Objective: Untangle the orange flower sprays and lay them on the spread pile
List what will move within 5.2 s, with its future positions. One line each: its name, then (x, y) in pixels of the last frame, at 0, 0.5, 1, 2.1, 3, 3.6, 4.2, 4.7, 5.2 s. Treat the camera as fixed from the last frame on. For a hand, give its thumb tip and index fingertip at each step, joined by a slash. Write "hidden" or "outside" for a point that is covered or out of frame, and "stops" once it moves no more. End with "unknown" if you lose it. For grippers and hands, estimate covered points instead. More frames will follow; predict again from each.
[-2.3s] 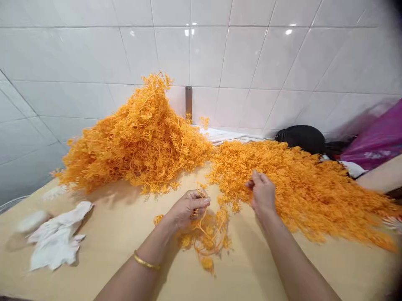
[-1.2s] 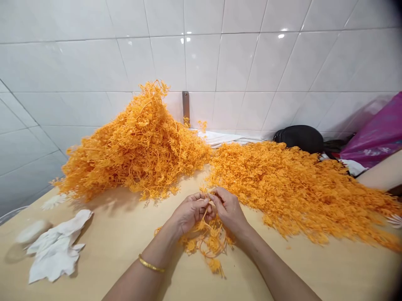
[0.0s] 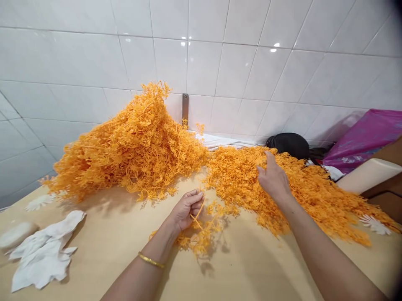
orange flower spray: (201, 229) (200, 224) (203, 223) (188, 214) (191, 213) (194, 215) (193, 216) (191, 219) (194, 220)
left hand: (203, 195)/(195, 201) (195, 185)/(189, 196) (199, 187)/(191, 199) (191, 187)/(190, 184) (201, 187)/(201, 191) (206, 194)/(203, 199) (208, 198)/(207, 199) (205, 200)/(204, 203) (210, 203)/(209, 206)
right hand: (259, 164)/(262, 157) (220, 211)/(234, 226) (214, 198)/(216, 204) (216, 209)/(209, 197) (228, 175)/(223, 173) (209, 192)/(211, 190) (210, 189)/(208, 191) (224, 184)/(224, 182) (207, 191)/(210, 198)

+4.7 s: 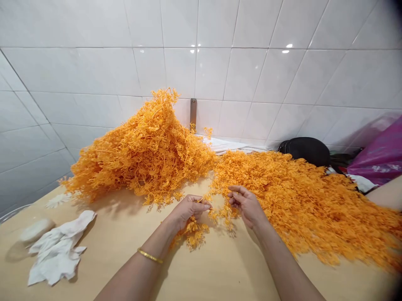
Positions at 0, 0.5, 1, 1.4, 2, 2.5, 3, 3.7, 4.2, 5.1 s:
orange flower spray: (196, 227) (199, 229) (193, 225) (196, 223) (192, 227) (194, 230) (195, 225) (197, 231) (194, 225) (193, 214)
left hand: (211, 208)/(211, 211) (217, 212)/(215, 215) (205, 199)/(205, 201) (207, 199)/(206, 202) (204, 196)/(202, 200) (208, 201)/(204, 206) (203, 193)/(198, 199) (211, 202)/(210, 206) (201, 192)/(201, 196) (192, 183)/(201, 188)
right hand: (232, 192)/(232, 189) (213, 198)/(217, 206) (246, 188)/(248, 179) (217, 203)/(215, 198) (240, 184)/(237, 193) (238, 184)/(239, 192) (217, 195)/(215, 191) (234, 191)/(230, 195) (218, 195)/(219, 199) (218, 183)/(216, 175)

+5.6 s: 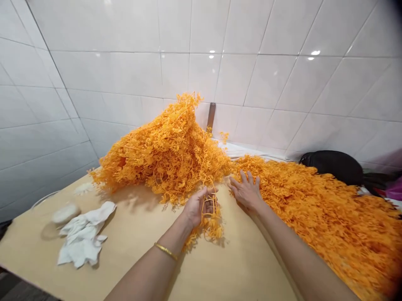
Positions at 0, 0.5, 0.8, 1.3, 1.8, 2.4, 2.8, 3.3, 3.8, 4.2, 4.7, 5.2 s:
orange flower spray: (209, 221) (213, 234) (217, 235) (217, 238) (216, 241) (212, 226) (216, 230) (217, 228) (213, 226) (216, 228) (214, 226) (223, 250)
left hand: (206, 187)/(216, 191) (216, 195)/(221, 195) (229, 206)/(229, 208) (233, 213)/(231, 210) (225, 203)/(223, 210) (210, 190)/(216, 194) (235, 211)/(232, 206) (221, 197)/(226, 200) (216, 197)/(215, 199) (221, 196)/(213, 203) (222, 198)/(215, 204) (228, 220)/(224, 220)
right hand: (231, 185)/(231, 179) (223, 215)/(224, 219) (229, 215)/(228, 219) (223, 226)/(221, 223) (224, 224)/(223, 234) (240, 209)/(235, 199) (238, 211)/(235, 214) (232, 214)/(233, 214) (225, 229)/(221, 207) (237, 208)/(240, 214) (229, 216)/(229, 219) (238, 208)/(236, 211)

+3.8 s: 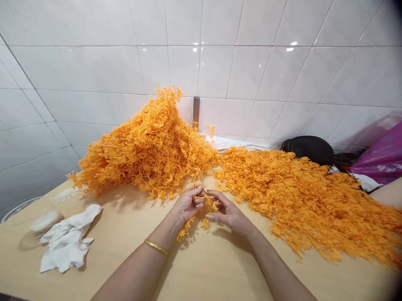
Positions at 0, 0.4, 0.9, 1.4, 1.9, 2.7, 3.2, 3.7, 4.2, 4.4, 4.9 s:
orange flower spray: (200, 214) (203, 215) (202, 214) (210, 235) (210, 229) (196, 235) (204, 240) (206, 239) (215, 236) (216, 235) (215, 250)
left hand: (203, 187)/(202, 190) (206, 186)/(200, 193) (208, 187)/(202, 194) (215, 207)/(212, 208) (210, 199)/(207, 200) (213, 199)/(206, 200) (216, 206)/(211, 203) (217, 206)/(212, 206) (214, 198)/(208, 200) (214, 198)/(210, 201) (223, 216)/(217, 216)
right hand: (210, 215)/(207, 195) (222, 195)/(226, 201) (215, 203)/(215, 206) (222, 195)/(222, 198) (217, 207)/(218, 188) (211, 216)/(207, 205) (215, 198)/(213, 203) (228, 189)/(230, 195) (226, 199)/(226, 190) (223, 196)/(220, 192) (217, 200)/(220, 206)

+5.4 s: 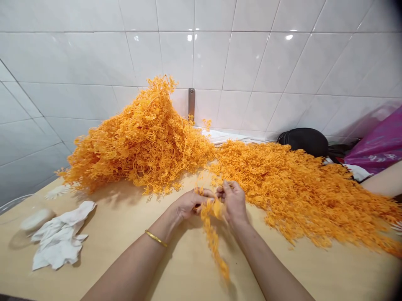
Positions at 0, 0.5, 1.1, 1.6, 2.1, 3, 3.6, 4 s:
orange flower spray: (212, 229) (217, 213) (207, 226) (210, 240) (213, 240) (215, 243) (218, 247) (221, 244)
left hand: (213, 203)/(213, 205) (205, 186)/(208, 187) (191, 180)/(188, 177) (210, 193)/(205, 188) (213, 193)/(213, 192) (216, 197)/(213, 200) (214, 196)/(209, 200) (216, 197)/(209, 202)
right hand: (227, 178)/(228, 186) (228, 180)/(226, 183) (203, 215)/(206, 219) (208, 194)/(206, 194) unknown

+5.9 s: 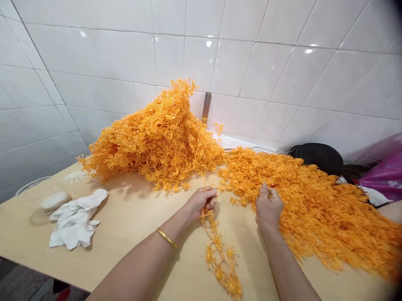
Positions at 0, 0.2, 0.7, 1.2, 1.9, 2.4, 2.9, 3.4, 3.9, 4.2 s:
orange flower spray: (218, 251) (216, 247) (215, 243) (217, 240) (226, 247) (226, 246) (219, 250) (208, 250) (211, 233) (211, 233)
left hand: (217, 191)/(214, 196) (209, 186)/(211, 189) (206, 184)/(210, 187) (213, 185)/(213, 188) (223, 201)/(221, 199) (221, 196)/(218, 197) (224, 196)/(223, 203) (211, 185)/(209, 193) (200, 176)/(206, 182) (198, 174)/(206, 181)

